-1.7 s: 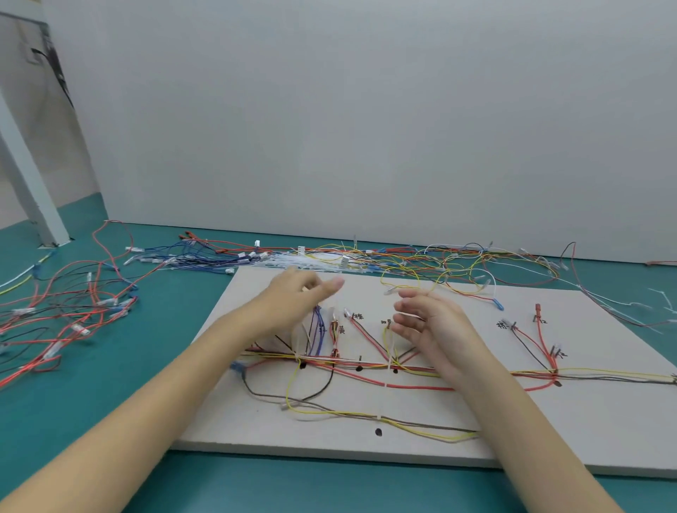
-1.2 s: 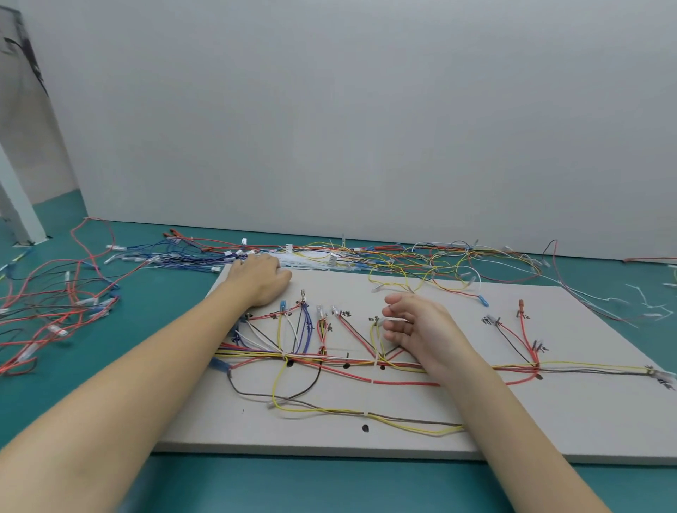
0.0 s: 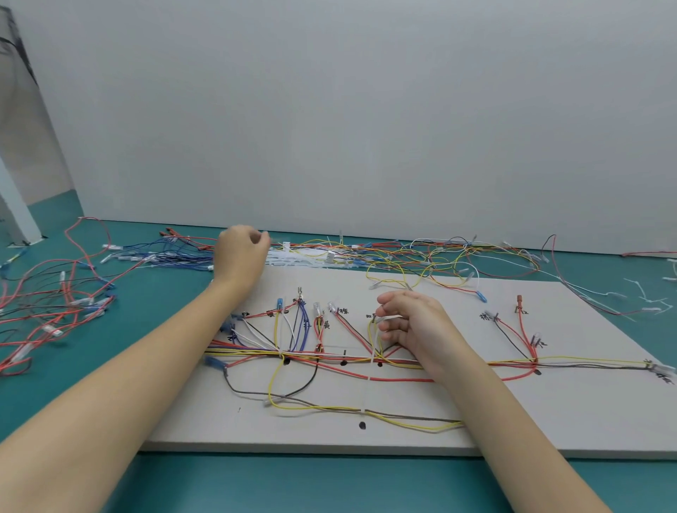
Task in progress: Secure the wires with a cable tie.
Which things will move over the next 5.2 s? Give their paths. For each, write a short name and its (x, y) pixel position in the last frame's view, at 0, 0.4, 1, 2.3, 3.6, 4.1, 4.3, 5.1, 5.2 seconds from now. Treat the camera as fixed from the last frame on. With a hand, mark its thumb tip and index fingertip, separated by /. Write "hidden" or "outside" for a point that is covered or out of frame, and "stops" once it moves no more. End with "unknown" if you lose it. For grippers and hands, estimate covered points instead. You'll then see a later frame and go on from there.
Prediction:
white cable tie: (271, 242) (317, 208) (379, 270) (402, 286) (343, 340) (342, 342) (343, 343) (345, 332) (345, 332)
left hand: (263, 231)/(260, 255) (285, 212)/(295, 217) (343, 267)/(353, 278) (343, 321)/(342, 304) (341, 352)/(339, 349) (353, 371)/(341, 365) (355, 383)/(342, 365) (354, 353)/(344, 362) (351, 344)/(344, 357)
right hand: (385, 310)/(376, 302) (387, 276)/(377, 277) (411, 257)/(408, 263) (413, 273)/(414, 269) (346, 317)/(340, 316) stops

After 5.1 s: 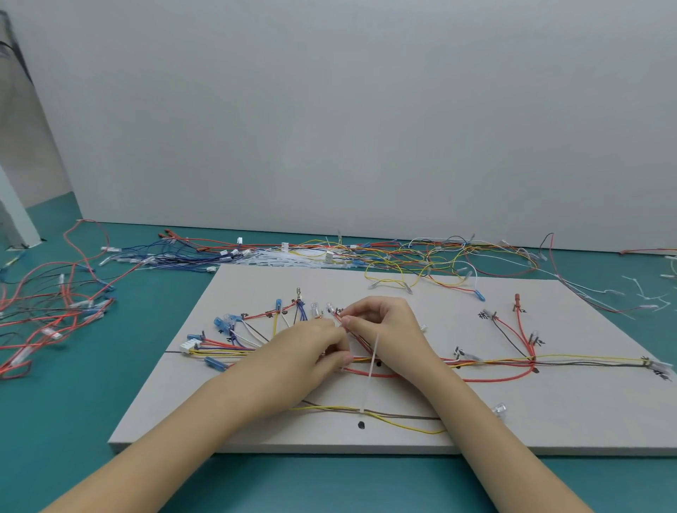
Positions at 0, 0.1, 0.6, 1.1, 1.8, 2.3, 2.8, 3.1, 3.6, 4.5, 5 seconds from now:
white cable tie: (344, 332) (343, 333) (345, 335) (345, 334) (340, 335) (341, 334) (342, 334) (342, 334) (343, 342) (342, 340) (342, 346)
left hand: (353, 353)/(343, 362) (349, 344)/(342, 357) (357, 339)/(362, 353) (347, 360)/(349, 343) (344, 337)/(323, 330) (342, 335)/(321, 330) (341, 336)/(320, 330) (341, 335)/(320, 331) (339, 349)/(320, 329) (346, 348)/(345, 350) (344, 348)/(341, 349)
right hand: (342, 320)/(340, 319) (342, 321)/(340, 318) (343, 322)/(338, 323) (344, 321)/(342, 322) (341, 329)/(337, 329) (342, 328)/(339, 328) (344, 329)/(341, 329) (343, 322)/(340, 332) (343, 339)/(342, 327) (342, 334)/(350, 322) (336, 334)/(340, 332)

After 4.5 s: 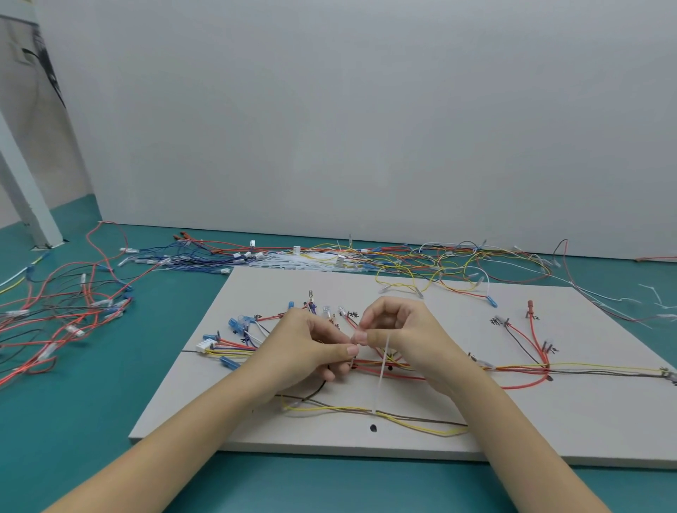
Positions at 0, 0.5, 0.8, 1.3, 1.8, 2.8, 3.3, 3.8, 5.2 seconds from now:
white cable tie: hidden hidden hidden hidden hidden hidden hidden (293, 247) (365, 288)
left hand: (358, 351)/(357, 353) (356, 351)/(353, 352) (353, 356)/(351, 361) (354, 355)/(350, 359) (349, 354)/(349, 359) (280, 268)/(270, 278) (276, 266)/(271, 277) (274, 259)/(278, 253) (352, 290)/(357, 291)
right hand: (354, 337)/(363, 326) (348, 337)/(352, 335) (350, 321)/(351, 326) (345, 329)/(348, 338) (342, 329)/(345, 336) (379, 305)/(377, 310) (374, 309)/(369, 314) (369, 313)/(362, 319) (389, 278)/(374, 279)

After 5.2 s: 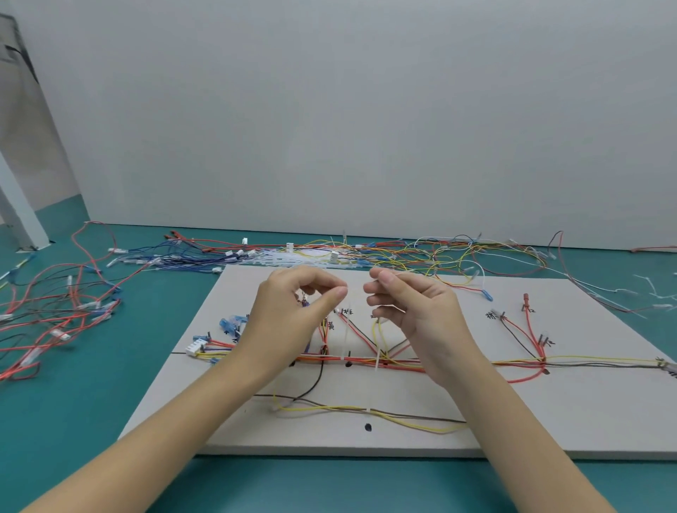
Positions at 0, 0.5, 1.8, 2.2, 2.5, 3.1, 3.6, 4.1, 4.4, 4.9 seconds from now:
white cable tie: (358, 285) (372, 307) (425, 320) (417, 310) (417, 298) (415, 296) (393, 306) (392, 301) (369, 314) (367, 309)
left hand: (344, 288)/(349, 288) (357, 294)/(357, 269) (392, 354)/(383, 348) (392, 354)/(378, 349) (391, 354)/(377, 349) (391, 354)/(378, 351) (359, 361)/(347, 358) (357, 359)/(349, 356) (342, 315)/(349, 325) (356, 341)/(353, 346)
right hand: (382, 275)/(366, 275) (372, 311)/(368, 312) (427, 300)/(425, 314) (421, 305)/(417, 317) (420, 301)/(415, 313) (417, 298)/(414, 311) (394, 305)/(392, 316) (388, 292)/(382, 300) (365, 303)/(359, 306) (368, 299)/(359, 301)

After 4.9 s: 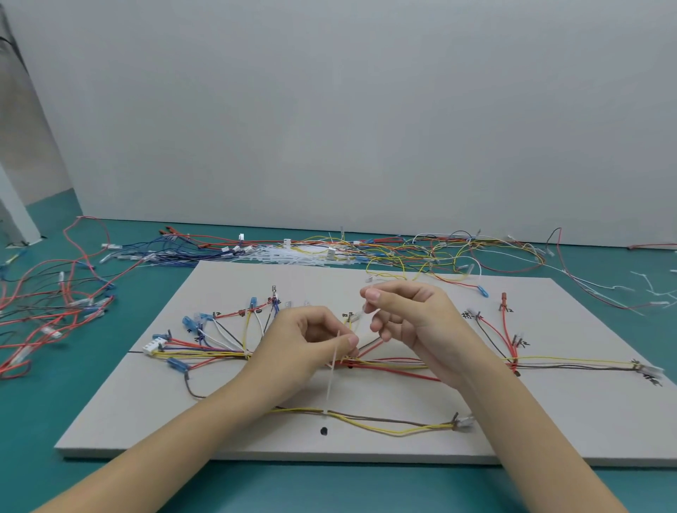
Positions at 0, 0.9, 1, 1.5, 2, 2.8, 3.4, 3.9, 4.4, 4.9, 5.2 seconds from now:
white cable tie: (366, 307) (358, 319) (358, 321) (364, 314) (353, 312) (353, 312) (354, 312) (339, 319) (339, 324) (344, 332) (344, 331)
left hand: (354, 338)/(352, 344) (362, 339)/(356, 341) (360, 339)/(355, 340) (333, 342)/(348, 348) (333, 353)/(349, 348) (342, 356)/(349, 351) (340, 355)/(354, 350) (334, 354)/(352, 352) (335, 354)/(350, 350) (339, 353)/(352, 352) (349, 361)/(355, 355)
right hand: (367, 296)/(357, 298) (365, 293)/(356, 297) (357, 306)/(352, 307) (364, 313)/(363, 305) (352, 320)/(350, 315) (353, 320)/(352, 316) (353, 320)/(352, 313) (346, 328)/(335, 323) (351, 336)/(338, 331) (349, 336)/(346, 332) (346, 341)/(344, 337)

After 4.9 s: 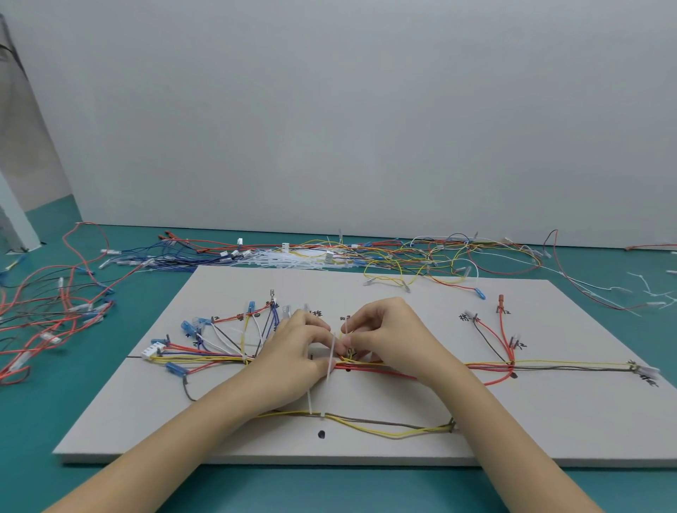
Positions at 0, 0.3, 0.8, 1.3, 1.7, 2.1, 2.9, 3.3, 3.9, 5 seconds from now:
white cable tie: (342, 335) (342, 335) (342, 336) (342, 337) (342, 334) (343, 338) (355, 352) (352, 352) (356, 357) (361, 350)
left hand: (337, 356)/(350, 355) (347, 364)/(353, 358) (345, 362)/(345, 359) (343, 361)/(344, 359) (344, 363)/(346, 362) (339, 335)/(350, 327) (339, 333)/(348, 342) (333, 325)/(347, 326) (343, 333)/(356, 328) (345, 336)/(359, 339)
right hand: (347, 339)/(344, 336) (344, 345)/(342, 341) (340, 340)/(338, 342) (345, 341)/(343, 351) (342, 338)/(340, 338) (341, 343)/(339, 346) (374, 364)/(368, 360) (365, 371)/(377, 360) (372, 366)/(372, 368) (381, 338)/(376, 334)

